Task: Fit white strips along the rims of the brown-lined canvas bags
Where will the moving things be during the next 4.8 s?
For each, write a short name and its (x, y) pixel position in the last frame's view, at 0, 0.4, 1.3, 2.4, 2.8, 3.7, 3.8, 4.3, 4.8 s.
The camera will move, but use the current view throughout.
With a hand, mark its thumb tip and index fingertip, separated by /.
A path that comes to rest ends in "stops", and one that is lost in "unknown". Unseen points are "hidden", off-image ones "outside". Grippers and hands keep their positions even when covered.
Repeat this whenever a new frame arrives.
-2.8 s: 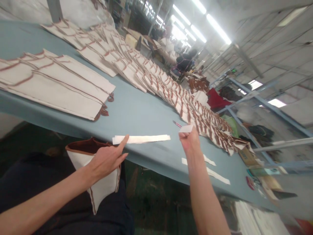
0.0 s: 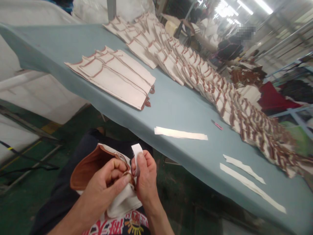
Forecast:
white fabric strip: (137, 155) (133, 167) (131, 174) (127, 172) (127, 168) (127, 169) (126, 168) (126, 170) (125, 176)
left hand: (134, 177)/(123, 179) (124, 172)/(120, 186) (120, 169)/(112, 191) (118, 165)/(116, 185) (125, 171)/(119, 182) (125, 174)/(120, 182) (124, 173)/(120, 181) (127, 179)/(121, 185) (124, 181)/(118, 193)
right hand: (139, 150)/(134, 165) (133, 166)/(132, 177) (122, 177)/(131, 188) (119, 172)/(128, 183) (119, 170)/(129, 181) (119, 169)/(128, 180) (119, 169)/(128, 180) (119, 172)/(127, 182) (116, 174)/(128, 184)

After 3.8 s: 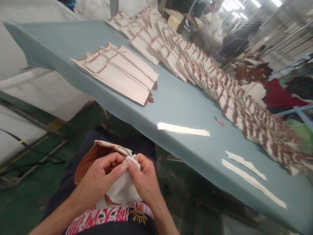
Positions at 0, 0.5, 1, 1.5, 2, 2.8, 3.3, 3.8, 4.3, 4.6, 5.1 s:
white fabric strip: (131, 160) (131, 162) (130, 166) (129, 168) hidden hidden hidden hidden hidden hidden hidden
brown-lined canvas bag: (112, 172) (114, 171) (115, 171) (116, 168) (123, 169) (129, 178) (129, 178) (127, 175) (125, 174) stops
left hand: (129, 164)/(125, 172) (132, 169)/(126, 175) (129, 171)/(124, 181) (131, 171)/(128, 177) (133, 170)/(129, 182) (145, 165)/(128, 179) (134, 171)/(128, 177) (134, 164)/(127, 173) (131, 158)/(127, 169) (129, 157)/(127, 166) (128, 155)/(129, 165)
right hand: (125, 160)/(132, 171) (125, 162)/(132, 172) (123, 164)/(133, 174) (125, 160)/(133, 168) (136, 159)/(131, 153) (138, 160)/(127, 155) (136, 161)/(127, 156) (131, 160)/(127, 156) (131, 156)/(128, 156) stops

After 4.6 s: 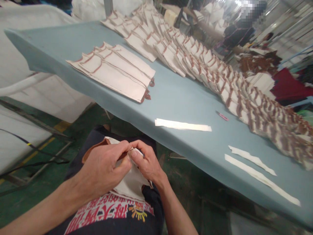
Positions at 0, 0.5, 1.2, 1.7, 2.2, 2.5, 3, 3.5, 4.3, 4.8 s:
brown-lined canvas bag: (119, 170) (119, 171) (121, 171) (119, 171) (117, 171) (116, 171) (115, 170) (113, 172) (110, 170) (109, 169)
left hand: (125, 153)/(123, 162) (124, 151)/(125, 161) (124, 158)/(124, 163) (126, 153)/(123, 162) (124, 152)/(121, 162) (125, 152)/(121, 162) (125, 151)/(121, 160) (121, 159)/(118, 170) (125, 159)/(126, 165) (122, 155)/(126, 162)
right hand: (125, 152)/(125, 153) (126, 152)/(124, 153) (124, 151)/(124, 155) (123, 151)/(123, 154) (122, 150)/(121, 154) (121, 149)/(122, 155) (121, 148)/(122, 156) (116, 159)/(119, 160) (123, 158)/(123, 153) (122, 155)/(126, 156)

